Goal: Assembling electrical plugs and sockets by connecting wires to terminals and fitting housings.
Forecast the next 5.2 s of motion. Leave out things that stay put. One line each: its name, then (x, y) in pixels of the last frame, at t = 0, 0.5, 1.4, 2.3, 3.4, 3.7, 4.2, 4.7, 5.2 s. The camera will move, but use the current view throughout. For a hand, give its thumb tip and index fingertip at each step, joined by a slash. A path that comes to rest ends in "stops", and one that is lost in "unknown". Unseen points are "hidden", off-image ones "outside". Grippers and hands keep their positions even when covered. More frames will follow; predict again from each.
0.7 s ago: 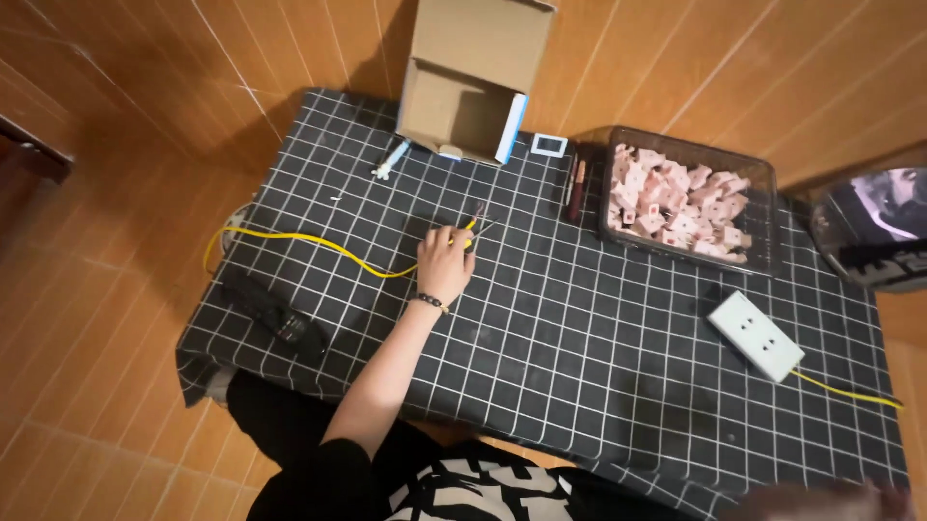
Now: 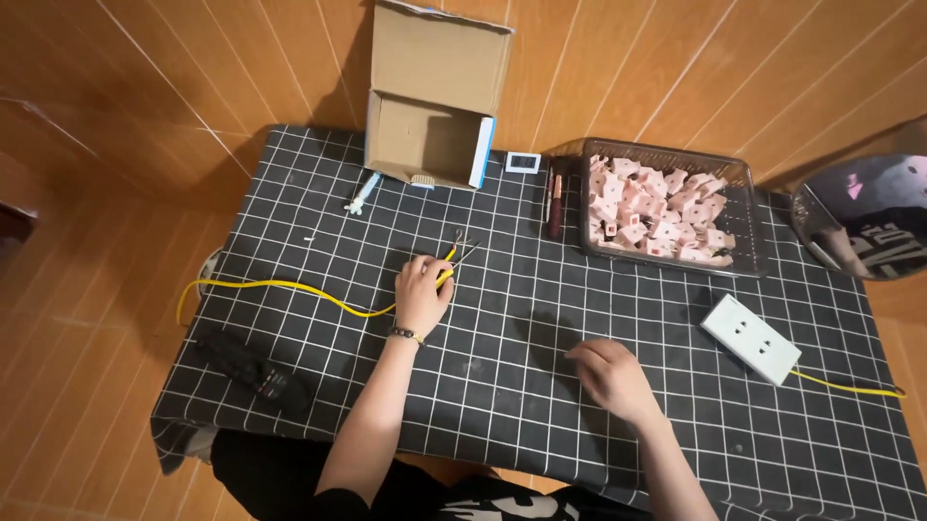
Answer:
yellow-handled screwdriver: (449, 272) (445, 274) (463, 275) (474, 255) (477, 256) (478, 256) (476, 258) (482, 260) (492, 267)
pink plug housing: hidden hidden hidden hidden hidden (668, 243) (680, 247) (537, 256) (541, 253)
left hand: (450, 281)/(449, 269) (446, 283)/(444, 269) (446, 274)/(459, 258) (483, 262)/(473, 250) (485, 267)/(477, 254) (483, 267)/(476, 255) (482, 266)/(476, 255) (485, 263)/(479, 249) (493, 271)/(491, 257)
right hand: (580, 362)/(571, 355) (516, 290)/(506, 282) (528, 301)/(520, 292) outside (656, 233)/(665, 223) (659, 252)/(667, 237) (658, 238)/(673, 235) (549, 252)/(531, 239) (551, 260)/(537, 238)

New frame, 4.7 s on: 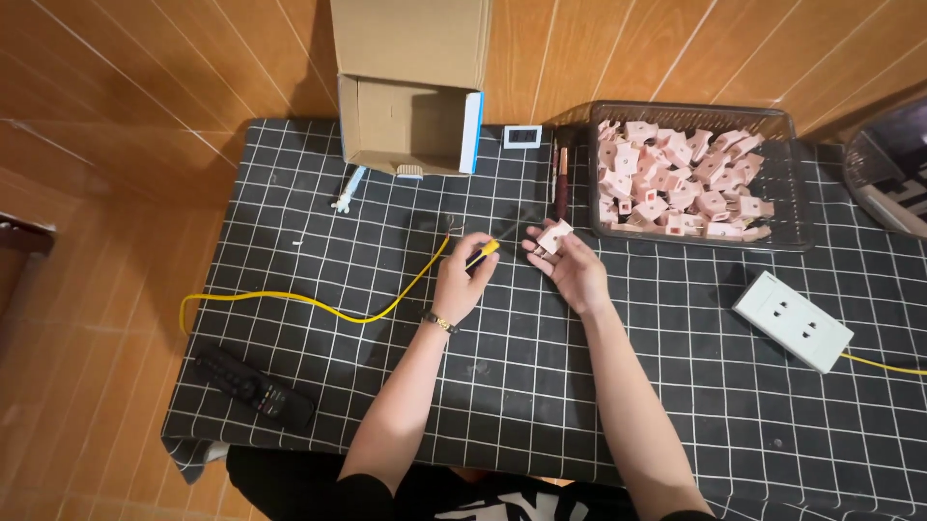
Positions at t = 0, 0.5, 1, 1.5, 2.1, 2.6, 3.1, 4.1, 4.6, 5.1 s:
yellow-handled screwdriver: (491, 247) (503, 254) (508, 260) (502, 256) (494, 265) (494, 258) stops
left hand: (494, 251)/(486, 235) (503, 261)/(500, 245) (508, 266)/(510, 253) (500, 261)/(505, 254) (481, 251)/(489, 263) (491, 258)/(492, 241) (492, 258)/(500, 248) (484, 247)/(492, 259) (496, 258)/(497, 237) (494, 257)/(499, 246)
right hand: (566, 232)/(546, 217) (570, 240)/(553, 215) (569, 240)/(559, 219) (564, 244)/(566, 224) (551, 253)/(557, 230) (556, 250)/(562, 229) stops

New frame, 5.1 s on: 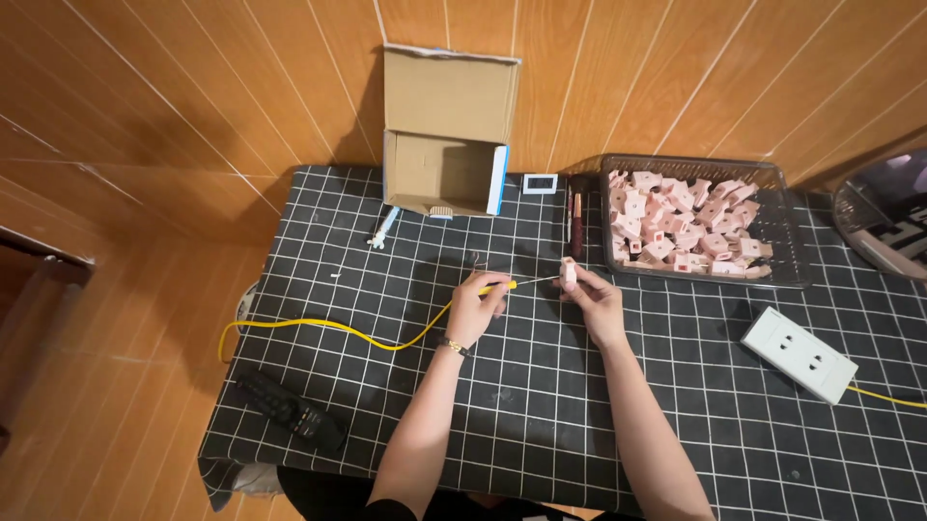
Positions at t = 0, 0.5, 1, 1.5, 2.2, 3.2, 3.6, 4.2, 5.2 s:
yellow-handled screwdriver: (508, 285) (509, 294) (511, 293) (505, 296) (502, 304) (500, 343) (491, 361) stops
pink plug housing: (568, 272) (566, 271) (569, 274) (562, 276) (555, 284) (563, 320) (561, 329) (565, 327) (571, 331)
pink plug cover: hidden hidden hidden hidden hidden hidden hidden (557, 329) (484, 326)
left hand: (507, 287)/(512, 277) (500, 274)/(507, 279) (499, 272)/(505, 285) (496, 279)/(503, 288) (502, 296)/(502, 292) (500, 343)/(496, 335) (556, 348)/(560, 324) (552, 342)/(556, 316) (562, 345)/(557, 316)
right hand: (566, 283)/(573, 262) (565, 281)/(571, 260) (565, 286)/(572, 265) (557, 287)/(565, 267) (550, 292)/(557, 272) (578, 322)/(563, 311) (572, 330)/(555, 322) (577, 331)/(556, 321) (565, 339)/(567, 313)

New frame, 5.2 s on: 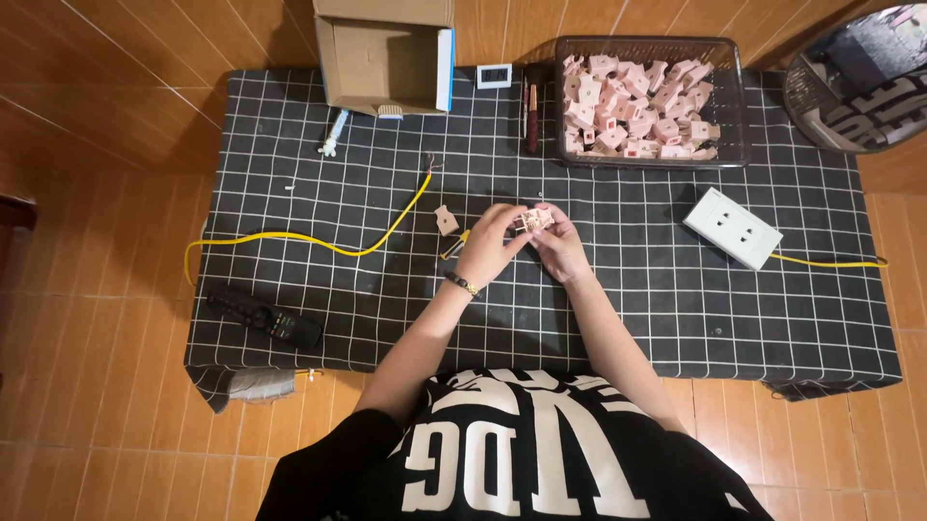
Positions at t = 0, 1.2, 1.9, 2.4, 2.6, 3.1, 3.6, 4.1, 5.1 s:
yellow-handled screwdriver: (459, 242) (459, 242) (459, 242) (459, 242) (472, 231) (467, 230) (516, 226) (515, 214) (487, 226)
pink plug housing: (537, 220) (515, 229) (515, 236) stops
metal plug pin: (519, 220) (510, 219) (526, 227) (547, 228) (545, 226) (551, 221) (565, 234) (564, 242) (542, 240)
metal plug pin: (520, 230) hidden hidden (505, 258) stops
left hand: (528, 234)/(523, 205) (501, 212)/(508, 210) (516, 226)/(527, 221) (491, 257)/(499, 246) (466, 254)/(470, 241) (443, 239)/(454, 236) (491, 259)/(499, 242) (489, 255)/(501, 244) (472, 240)/(481, 228)
right hand: (532, 229)/(535, 203) (501, 250)/(514, 233) (524, 234)/(523, 232) (557, 218)/(552, 219) (555, 222)/(550, 220) (561, 217)/(554, 209) (573, 230)/(569, 224) (569, 235)/(568, 232) (541, 236)/(539, 233)

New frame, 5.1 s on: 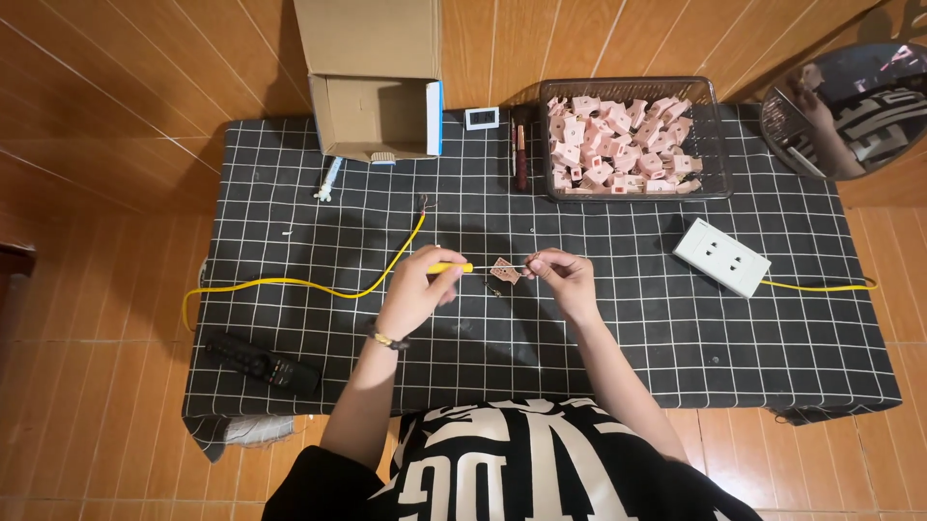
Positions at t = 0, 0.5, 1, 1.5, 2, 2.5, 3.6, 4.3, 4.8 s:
yellow-handled screwdriver: (462, 268) (461, 271) (453, 272) (453, 269) (454, 256) (448, 247) (448, 247) (459, 270) (461, 263)
left hand: (459, 272)/(468, 260) (457, 253)/(456, 265) (461, 275)/(464, 252) (457, 262)/(460, 263) (460, 269)/(452, 272) (512, 269)/(518, 257) (523, 258)/(516, 252) (456, 294)/(453, 274) (467, 283)/(470, 268)
right hand: (528, 263)/(526, 260) (527, 262)/(524, 259) (528, 260)/(525, 257) (529, 255)/(527, 250) (548, 245)/(542, 238) (534, 257)/(530, 250) (528, 259)/(527, 254) (550, 250)/(546, 247) (550, 252)/(547, 246)

